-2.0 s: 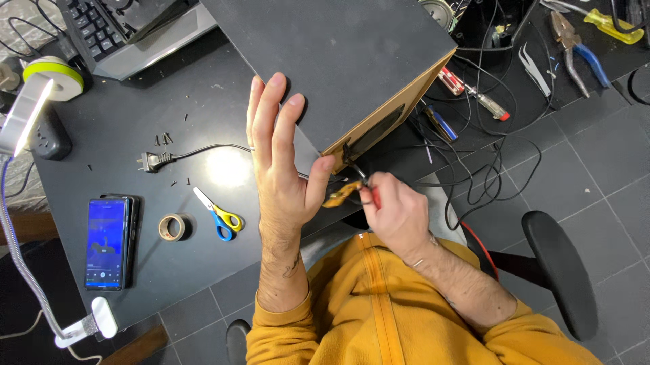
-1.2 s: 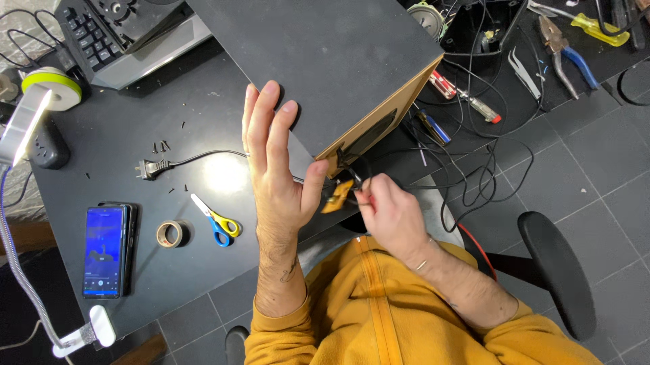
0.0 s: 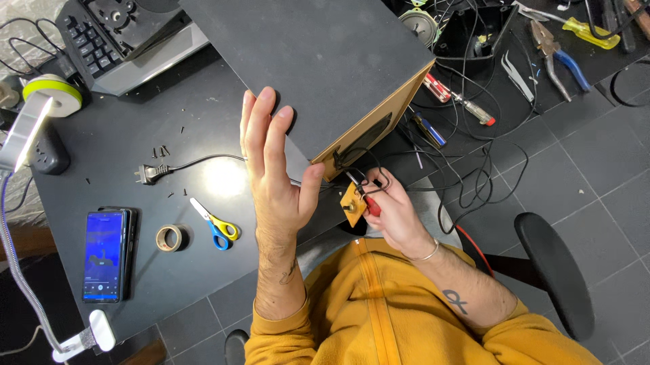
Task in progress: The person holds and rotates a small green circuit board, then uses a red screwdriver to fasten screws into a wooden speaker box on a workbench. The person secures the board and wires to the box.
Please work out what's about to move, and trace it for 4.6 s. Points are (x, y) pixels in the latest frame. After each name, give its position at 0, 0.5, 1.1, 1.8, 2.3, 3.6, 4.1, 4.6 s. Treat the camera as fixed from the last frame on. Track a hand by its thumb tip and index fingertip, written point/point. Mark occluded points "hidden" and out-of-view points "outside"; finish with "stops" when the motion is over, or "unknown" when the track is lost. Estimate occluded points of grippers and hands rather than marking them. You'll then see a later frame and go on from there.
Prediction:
red-handled screwdriver: (369, 201) (369, 198) (361, 187) (372, 201) (365, 200) (375, 195) (370, 199) (377, 195)
small yellow circuit board with wires: (352, 204) (333, 197) (345, 200) (352, 205) (329, 197) (342, 196) stops
right hand: (365, 186)/(369, 188) (354, 194)/(366, 184) (362, 187)/(365, 188) (368, 185)/(368, 185) (356, 194)/(364, 195) (364, 191)/(372, 185) (356, 192)/(367, 187) (360, 194)/(364, 182)

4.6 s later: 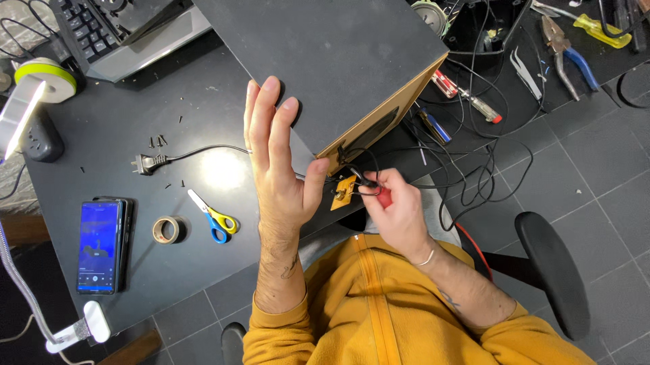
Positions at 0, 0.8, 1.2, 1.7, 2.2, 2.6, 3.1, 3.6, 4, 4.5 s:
red-handled screwdriver: (380, 193) (381, 194) (379, 196) (372, 199) (375, 201) (376, 198) (367, 189) (370, 199) (378, 196) (383, 192)
right hand: (362, 191)/(367, 178) (363, 190)/(374, 185) (359, 193)/(373, 176) (360, 191)/(372, 198) (373, 182)/(372, 184) (362, 194)/(372, 191) (365, 188)/(370, 183) (362, 195)/(370, 194) (361, 196)/(368, 182) (368, 185)/(376, 186)

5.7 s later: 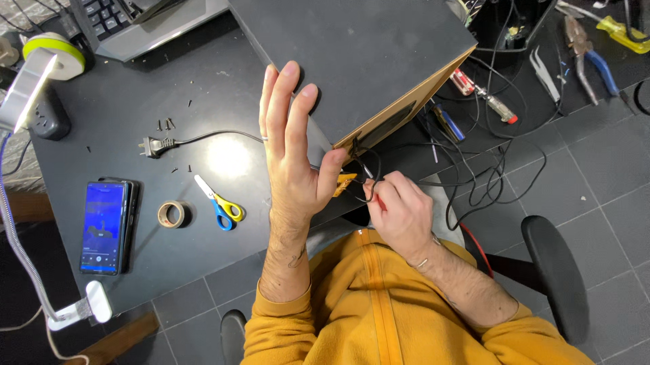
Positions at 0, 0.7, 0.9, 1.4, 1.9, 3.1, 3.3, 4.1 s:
red-handled screwdriver: (376, 192) (384, 198) (387, 193) (376, 185) (387, 196) (373, 183) (391, 194) (384, 194)
small yellow circuit board with wires: (343, 184) (349, 185) (351, 186) (356, 198) (349, 185) (345, 182) (355, 193) (350, 185)
right hand: (370, 183)/(380, 199) (378, 181)/(386, 185) (371, 188)/(380, 185) (380, 178)/(376, 178) (372, 185)/(379, 187) (376, 183)/(371, 185) (383, 185)/(381, 177) (374, 188)/(378, 174)

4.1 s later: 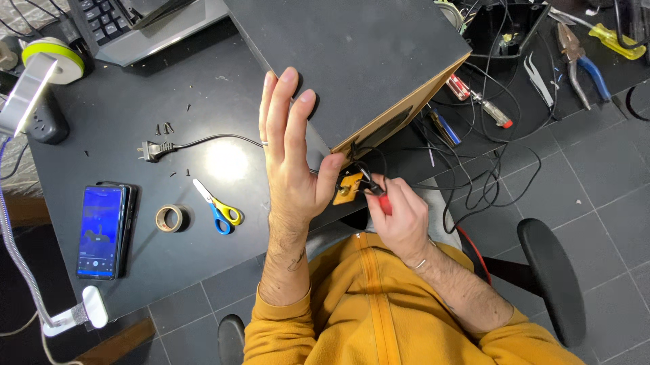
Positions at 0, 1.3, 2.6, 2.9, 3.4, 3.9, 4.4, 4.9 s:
left hand: (334, 157)/(310, 97) (363, 194)/(352, 175) (378, 222)/(356, 187) (380, 212)/(359, 181) (390, 212)/(358, 172) (388, 211)/(357, 167) (394, 214)/(355, 169) (394, 217)/(357, 170)
right hand: (371, 191)/(375, 178) (373, 191)/(371, 188) (377, 193)/(381, 192) (373, 199)/(376, 204) (379, 197)/(379, 201) (375, 196)/(372, 208) (377, 197)/(377, 194) (383, 197)/(377, 207)

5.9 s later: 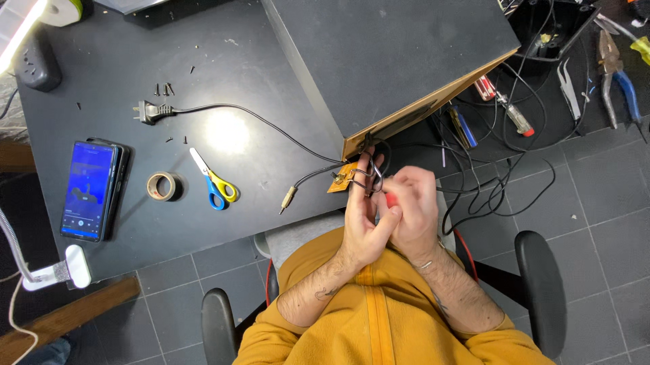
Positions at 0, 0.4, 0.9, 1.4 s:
red-handled screwdriver: (389, 197) (388, 198) (402, 199) (405, 179)
left hand: (398, 206)/(361, 155) (399, 205)/(365, 154) (383, 194)/(365, 154) (392, 203)/(362, 159)
right hand: (383, 188)/(381, 182) (383, 188)/(377, 183) (396, 186)/(391, 188) (395, 172)/(395, 159)

